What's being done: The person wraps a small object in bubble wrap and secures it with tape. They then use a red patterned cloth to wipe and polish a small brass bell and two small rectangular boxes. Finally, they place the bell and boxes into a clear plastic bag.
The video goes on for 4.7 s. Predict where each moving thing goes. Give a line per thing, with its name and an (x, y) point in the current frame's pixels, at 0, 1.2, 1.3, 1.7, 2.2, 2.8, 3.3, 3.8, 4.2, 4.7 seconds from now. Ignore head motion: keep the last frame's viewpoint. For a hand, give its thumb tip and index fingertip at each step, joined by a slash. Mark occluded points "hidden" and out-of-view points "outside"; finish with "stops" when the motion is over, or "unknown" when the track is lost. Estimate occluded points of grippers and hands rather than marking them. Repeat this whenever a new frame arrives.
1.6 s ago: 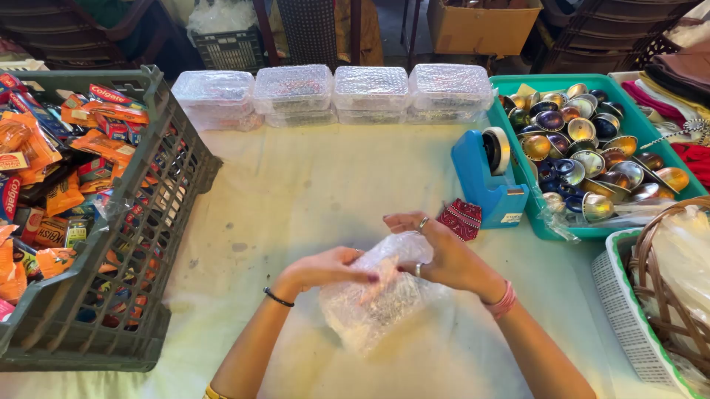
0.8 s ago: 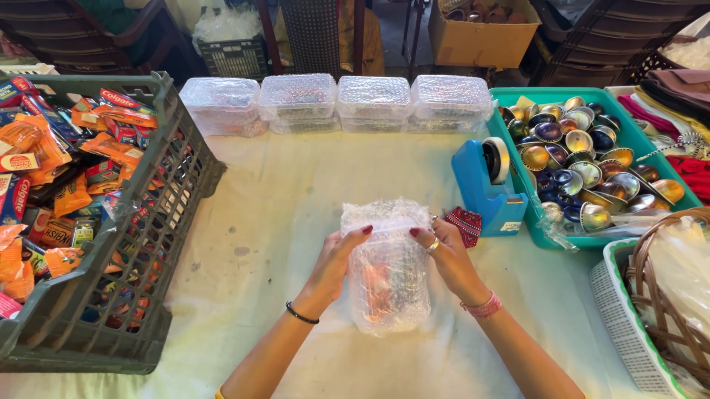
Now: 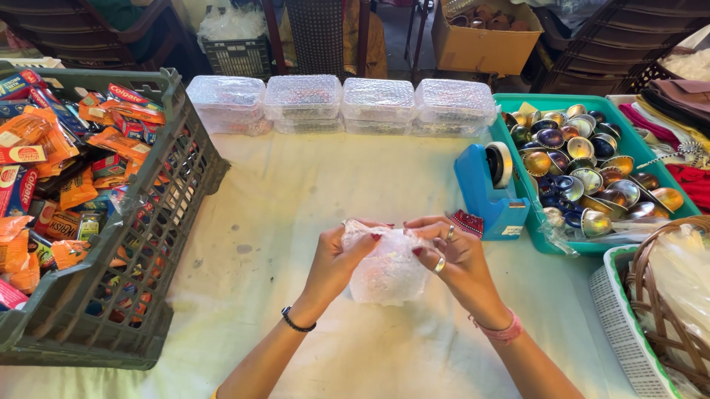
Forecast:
bubble-wrapped clear plastic box: (386, 264) (391, 244) (390, 247) (386, 242) (387, 241) (396, 246) (397, 245) (395, 241) stops
left hand: (376, 237)/(384, 231) (383, 220)/(386, 215) (385, 223)/(386, 217) (372, 220)/(363, 198) (374, 219)/(372, 210) (385, 228)/(388, 218) (382, 235)/(390, 214) (379, 231)/(387, 196) (390, 245)/(407, 209) (393, 240)/(396, 210)
right hand: (417, 252)/(412, 236) (414, 234)/(419, 220) (412, 231)/(426, 194) (408, 218)/(403, 210) (407, 223)/(407, 217) (409, 226)/(410, 219) (411, 240)/(402, 213) (410, 233)/(409, 209) (410, 235)/(424, 213) (518, 181)/(524, 180)

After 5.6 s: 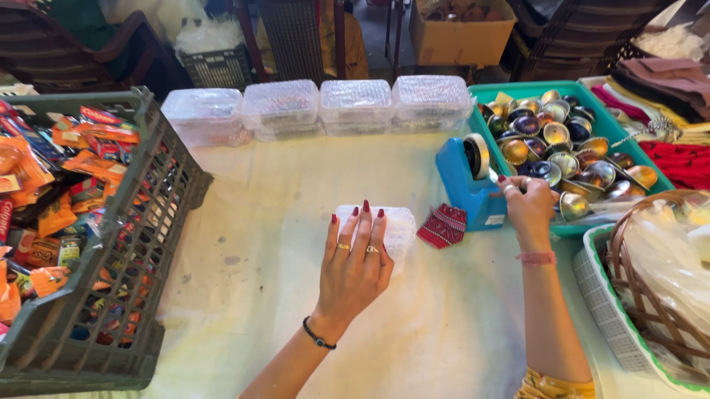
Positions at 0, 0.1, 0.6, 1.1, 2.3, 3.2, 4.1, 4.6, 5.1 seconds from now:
bubble-wrapped clear plastic box: (378, 236) (378, 236) (376, 234) (375, 237) (396, 246) (399, 254) (399, 254) (400, 254) (389, 249)
strip of clear tape: (494, 175) (494, 182) (497, 191) (498, 194) (427, 223) (427, 239) (427, 239) (423, 240) (411, 237)
left hand: (379, 245)/(378, 214) (379, 245)/(377, 215) (380, 244)/(375, 214) (377, 246)/(372, 214) (413, 268)/(422, 236) (420, 275)/(435, 248) (427, 269)/(433, 256) (412, 272)/(418, 256) (398, 259)/(404, 247)
right hand: (503, 178)/(502, 184) (502, 185)/(502, 193) (510, 202)/(503, 203) (501, 202)/(509, 210) (436, 222)/(430, 221) (430, 246)/(433, 246) (427, 245)/(443, 228) (423, 245)/(431, 235) (413, 244)/(416, 229)

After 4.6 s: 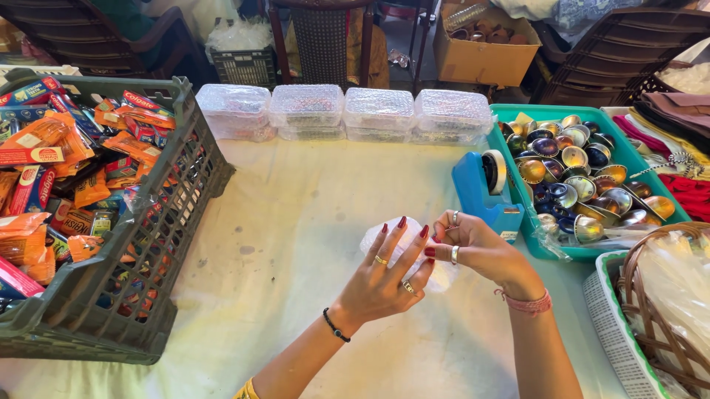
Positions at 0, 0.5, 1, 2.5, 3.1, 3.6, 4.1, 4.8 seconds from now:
bubble-wrapped clear plastic box: (408, 255) (394, 250) (413, 238) (406, 260) (395, 257) (406, 197) (374, 221) (377, 227)
strip of clear tape: (432, 244) (420, 240) (414, 227) hidden hidden hidden hidden hidden
left hand: (418, 273)/(426, 258) (406, 259)/(413, 247) (399, 251)/(402, 222) (400, 255)/(401, 215) (385, 243)/(391, 222) (332, 203)/(340, 192) (352, 220)/(342, 209) (363, 248)/(334, 198)
right hand: (430, 249)/(439, 240) (421, 247)/(426, 233) (423, 224)/(425, 229) (443, 258)/(434, 225) (420, 256)/(416, 213) (409, 234)/(414, 200) (387, 250)/(409, 210) (386, 246)/(413, 207)

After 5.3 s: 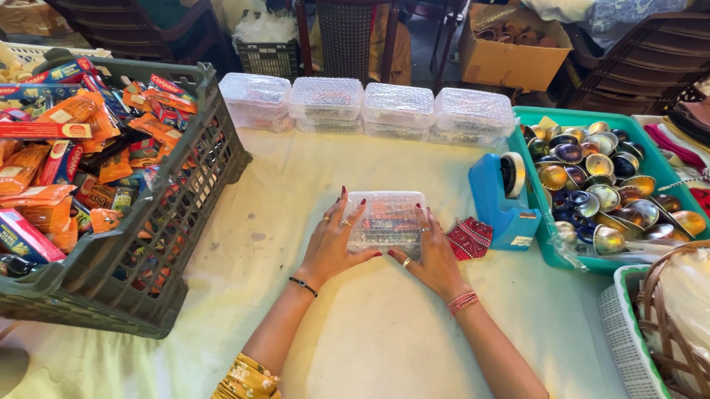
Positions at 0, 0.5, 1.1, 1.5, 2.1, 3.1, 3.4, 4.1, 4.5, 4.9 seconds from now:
bubble-wrapped clear plastic box: (385, 223) (381, 218) (411, 223) (399, 100) (239, 78) stops
left hand: (378, 253)/(362, 201) (384, 259)/(377, 205) (378, 290)/(358, 245) (471, 363)/(460, 307) (468, 353)/(460, 314) (238, 306)/(216, 284) (243, 284)/(228, 263) (278, 174)/(265, 161) (62, 142)/(40, 103) (68, 174)/(18, 134)
right hand: (390, 251)/(419, 203) (393, 246)/(411, 208) (434, 257)/(454, 219) (411, 132)/(442, 105) (358, 140)/(388, 91) (468, 186)/(474, 179) (415, 198)/(427, 171) (392, 268)/(387, 254) stops

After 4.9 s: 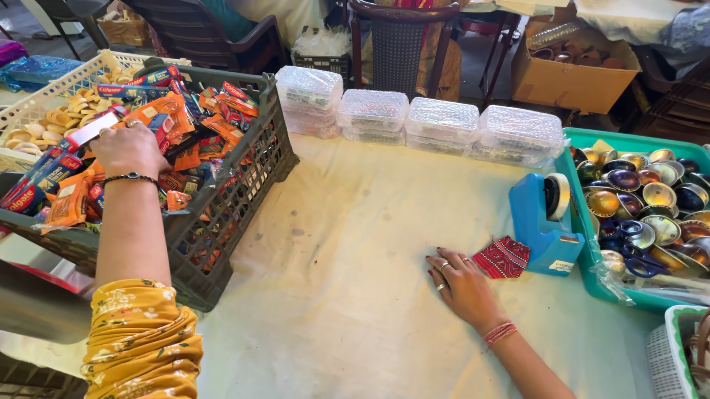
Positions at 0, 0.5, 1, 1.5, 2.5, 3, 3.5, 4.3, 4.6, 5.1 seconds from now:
red patterned cloth: (501, 258) (501, 258) (501, 258) (501, 258) (501, 258) (501, 258) (491, 253) (439, 262) (433, 259) (420, 261)
small brass bell cup: hidden hidden hidden hidden (451, 271) (431, 272) (428, 271) (425, 264) (420, 263) (411, 251)
small blue toothpaste box: hidden hidden hidden hidden (366, 234) (347, 231) stops
left hand: (162, 161)/(130, 126) (184, 106)/(185, 103) (192, 125)/(187, 123) (173, 103)/(173, 112) (379, 241)/(346, 226) (430, 302)/(425, 255) (437, 287)/(439, 253) (429, 279)/(420, 234) (428, 278)/(409, 224) (425, 270)/(400, 220)
right hand: (434, 272)/(431, 260) (434, 274)/(431, 262) (435, 272)/(431, 259) (434, 269)/(431, 257) (447, 275)/(446, 250) (437, 279)/(442, 269) (470, 253)/(484, 241) (444, 282)/(433, 258) (442, 285)/(428, 261) (411, 307)/(410, 267)

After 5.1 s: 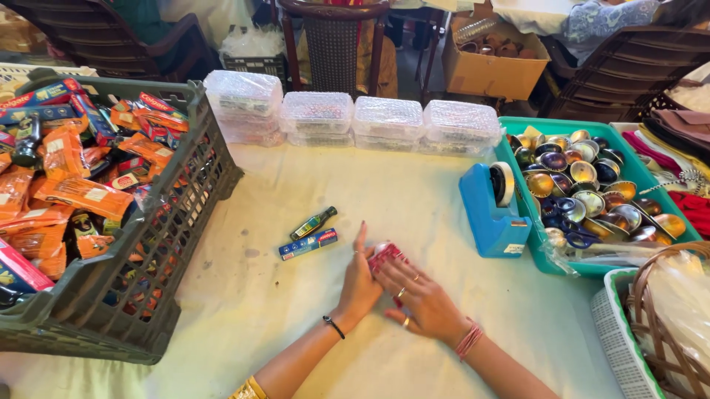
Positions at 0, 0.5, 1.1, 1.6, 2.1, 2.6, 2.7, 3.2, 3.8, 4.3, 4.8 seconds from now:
left hand: (392, 271)/(361, 223) (393, 274)/(381, 238) (392, 271)/(388, 253) (396, 269)/(385, 245) (397, 281)/(395, 257) (394, 268)/(387, 249) (396, 279)/(394, 259) (393, 268)/(384, 245) (400, 275)/(388, 247) (401, 283)/(392, 258) (397, 271)/(387, 247)
right hand: (383, 312)/(378, 271) (386, 301)/(388, 253) (382, 313)/(385, 259) (387, 303)/(394, 251) (386, 302)/(392, 247) (380, 323)/(380, 263) (385, 308)/(388, 252) (381, 321)/(380, 266) (387, 314)/(390, 261) (385, 308)/(386, 255) (386, 294)/(400, 240)

